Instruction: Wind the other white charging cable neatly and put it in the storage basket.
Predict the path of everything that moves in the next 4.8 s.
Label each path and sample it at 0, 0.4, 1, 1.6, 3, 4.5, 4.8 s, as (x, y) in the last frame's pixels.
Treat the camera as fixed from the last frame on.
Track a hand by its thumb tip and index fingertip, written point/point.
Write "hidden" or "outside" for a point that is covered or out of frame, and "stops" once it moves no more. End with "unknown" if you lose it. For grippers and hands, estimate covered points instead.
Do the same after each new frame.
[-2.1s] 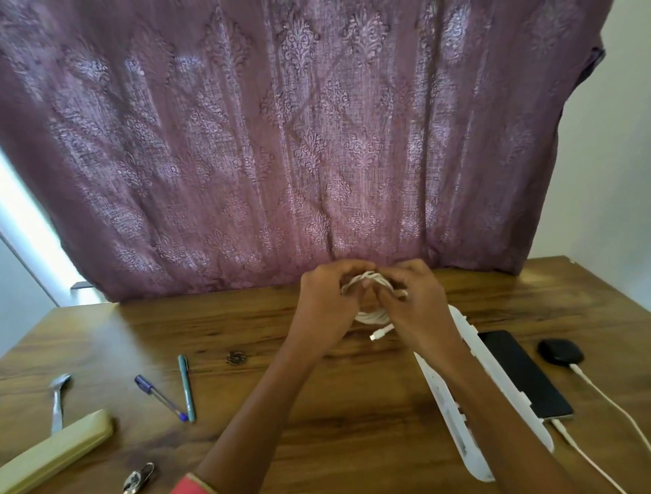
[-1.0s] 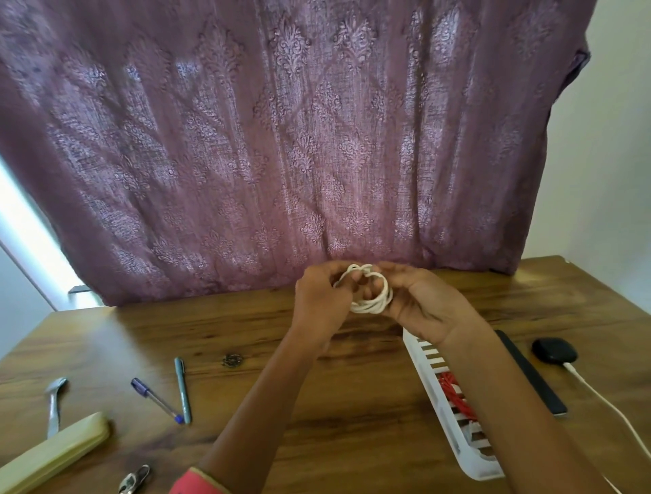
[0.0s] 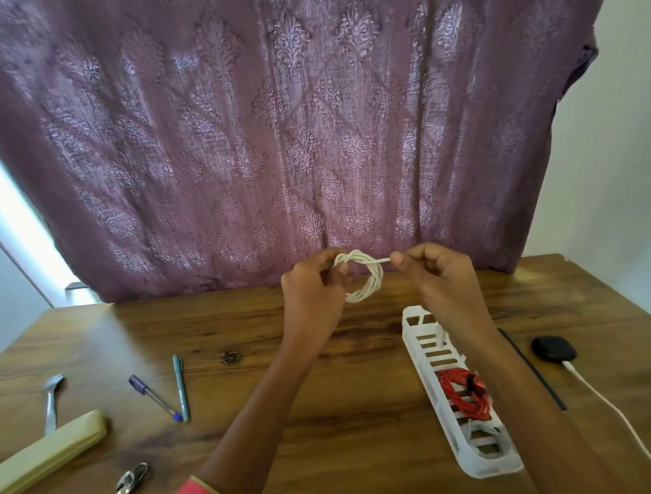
white charging cable: (359, 275) (368, 276) (370, 279) (380, 279) (364, 291) (436, 320) (447, 338)
white plastic storage basket: (460, 392) (460, 392) (460, 392) (460, 392) (460, 392) (460, 392) (471, 384)
left hand: (343, 261)/(351, 248) (355, 275)/(357, 267) (363, 269)/(372, 255) (378, 269)/(382, 250) (357, 280)/(361, 262) (425, 310)/(417, 300) (440, 316)/(438, 309)
right hand: (394, 252)/(392, 268) (391, 262)/(381, 281) (369, 278)/(369, 283) (386, 285)/(401, 272) (392, 288)/(388, 305) (503, 351)/(493, 352) (493, 365)/(493, 362)

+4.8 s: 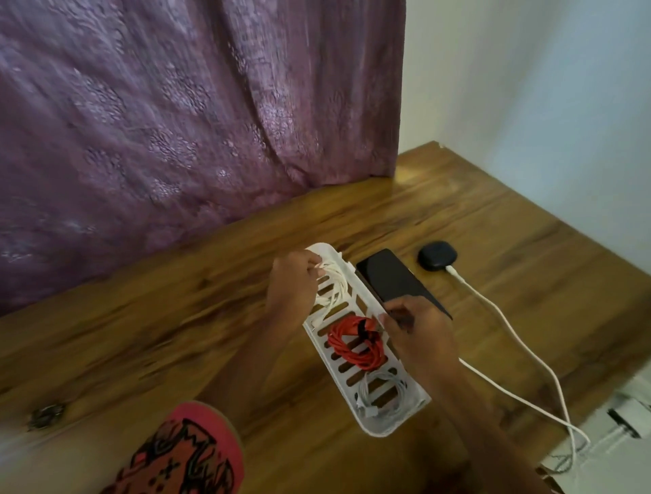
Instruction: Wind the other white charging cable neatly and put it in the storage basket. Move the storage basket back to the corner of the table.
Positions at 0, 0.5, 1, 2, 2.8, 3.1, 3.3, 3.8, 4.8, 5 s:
white charging cable: (332, 287) (333, 293) (331, 294) (397, 217) (523, 179) (520, 184) (520, 184) (520, 184) (520, 184) hidden
white plastic storage basket: (361, 340) (356, 343) (353, 334) (420, 258) (540, 204) (535, 206) (534, 208) (542, 206) stops
left hand: (319, 265)/(317, 254) (320, 269)/(319, 267) (309, 300)/(278, 281) (407, 281)/(395, 248) (546, 217)/(532, 197) (541, 222)/(520, 203) (542, 221)/(522, 204) (544, 221)/(521, 206) (464, 325)/(416, 295) outside/(289, 447)
right hand: (382, 309)/(382, 303) (380, 312)/(378, 304) (373, 311)/(372, 300) (470, 246)/(449, 235) (587, 194)/(578, 180) (570, 207)/(561, 184) (565, 212)/(561, 189) (599, 226)/(577, 222) (513, 304)/(490, 269) (397, 453)/(368, 380)

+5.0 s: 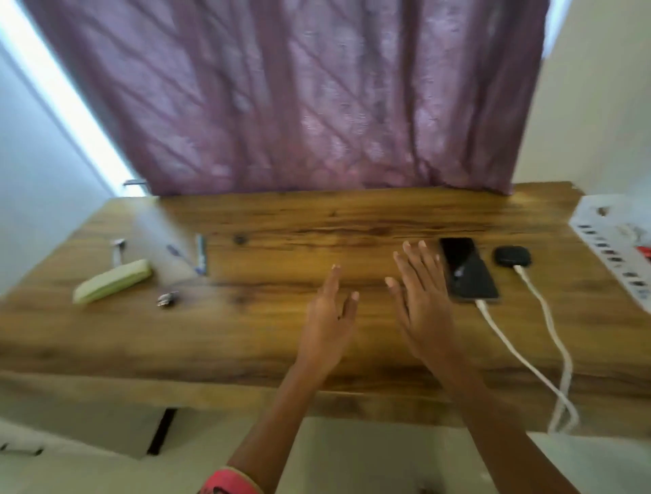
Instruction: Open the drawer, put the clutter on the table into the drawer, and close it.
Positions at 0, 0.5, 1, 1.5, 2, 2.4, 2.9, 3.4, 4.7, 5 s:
wooden drawer: hidden (183, 388) (183, 388) (183, 388) (183, 388) (186, 377) (172, 411) (145, 455) (158, 474) (158, 474)
left hand: (357, 289)/(340, 259) (128, 326)/(109, 299) (95, 331)/(82, 303) (63, 417)/(55, 380) (70, 436)/(127, 429) (86, 423)/(143, 402) outside/(113, 473) outside outside outside
right hand: (390, 275)/(394, 253) (130, 306)/(150, 281) (99, 310)/(123, 290) (78, 393)/(102, 365) (190, 431)/(169, 426) (201, 420)/(181, 411) (174, 490)/(157, 484) outside outside outside

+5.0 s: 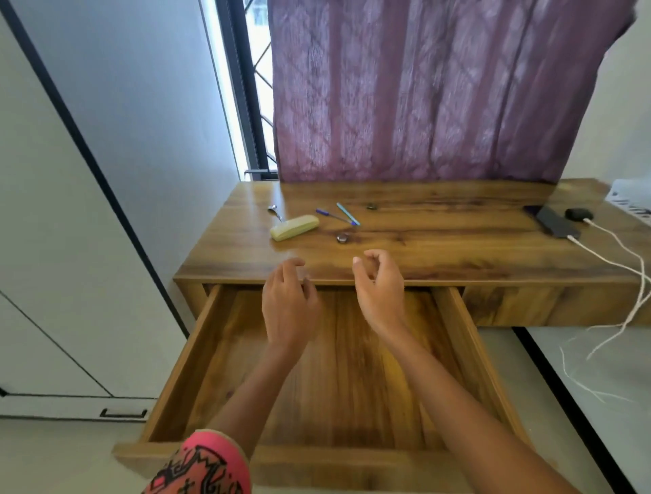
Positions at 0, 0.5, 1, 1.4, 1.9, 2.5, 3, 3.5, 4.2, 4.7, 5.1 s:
pale yellow case: (294, 227) (294, 227) (298, 225) (307, 234) (357, 314) (391, 381) (399, 380) (411, 392) stops
small round metal padlock: (343, 238) (343, 238) (344, 238) (345, 238) (404, 319) (422, 356) (439, 389) stops
metal spoon: (276, 213) (276, 213) (276, 213) (276, 213) (276, 213) (276, 213) (276, 213) (276, 213) (276, 213) (285, 213) (296, 224)
left hand: (307, 277)/(302, 261) (297, 236)/(282, 218) (292, 235)/(278, 220) (307, 245)/(288, 232) (379, 330)/(341, 315) (420, 394)/(387, 389) (428, 384)/(386, 373) (344, 265)/(317, 249) (289, 215)/(268, 216) (283, 222)/(265, 221) (284, 233)/(273, 235)
right hand: (356, 255)/(362, 251) (329, 229)/(341, 216) (337, 234)/(340, 227) (341, 234)/(342, 228) (392, 326)/(391, 314) (437, 377)/(424, 369) (441, 374)/(423, 345) (370, 263)/(376, 244) (339, 213)/(344, 211) (342, 218)/(345, 218) (343, 228)/(346, 228)

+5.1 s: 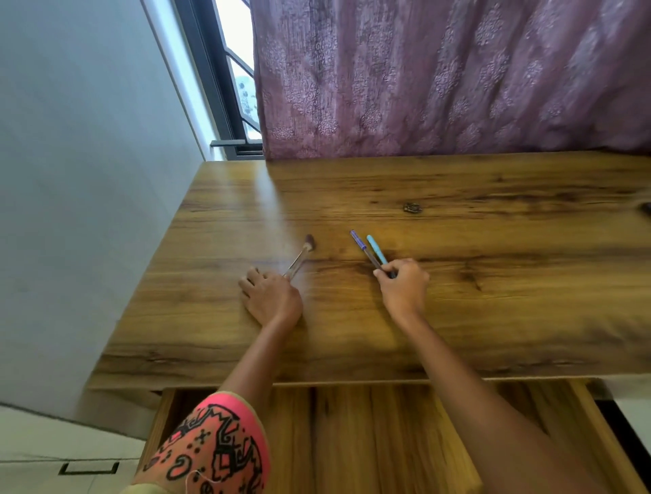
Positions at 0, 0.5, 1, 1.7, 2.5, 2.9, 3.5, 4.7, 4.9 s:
metal spoon: (299, 259) (329, 412) outside outside outside stops
clear pen with dark blue cap: (368, 255) (412, 405) outside outside stops
light blue pen: (379, 254) (432, 410) (418, 493) outside outside stops
small dark metal trinket: (411, 208) (411, 208) (411, 208) (411, 208) (411, 208) (411, 208) (412, 225) outside outside
left hand: (280, 278)/(263, 277) (321, 465)/(328, 471) outside outside (416, 293)/(405, 296) (409, 226)/(404, 207) (400, 234)/(403, 215) outside outside
right hand: (380, 268)/(384, 265) (419, 445)/(425, 434) outside outside (450, 284)/(453, 271) (420, 219)/(423, 200) (415, 227)/(414, 220) outside outside

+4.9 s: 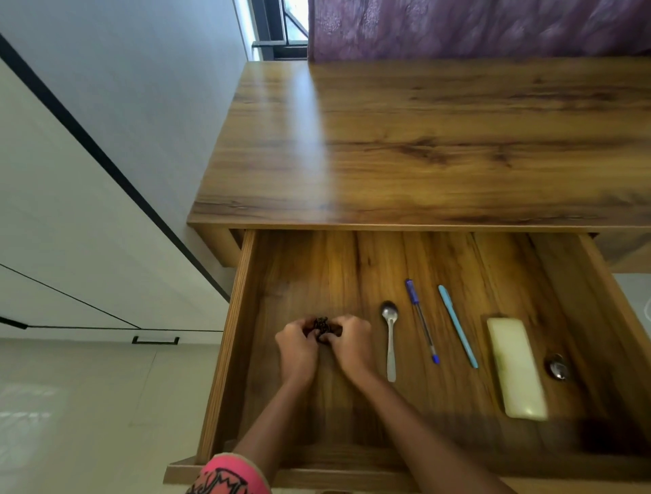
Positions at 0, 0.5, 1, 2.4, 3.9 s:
wooden drawer: (432, 362) (432, 362) (432, 362) (420, 289) (397, 251)
small dark metal trinket: (322, 327) (328, 343) (336, 368) (336, 368) hidden
left hand: (312, 329)/(312, 315) (341, 339)/(335, 318) (434, 492)/(410, 431) (396, 340)/(387, 296) (385, 275)/(387, 220)
right hand: (324, 329)/(328, 316) (355, 331)/(362, 312) (462, 464)/(461, 419) (407, 358)/(442, 298) (386, 254)/(428, 224)

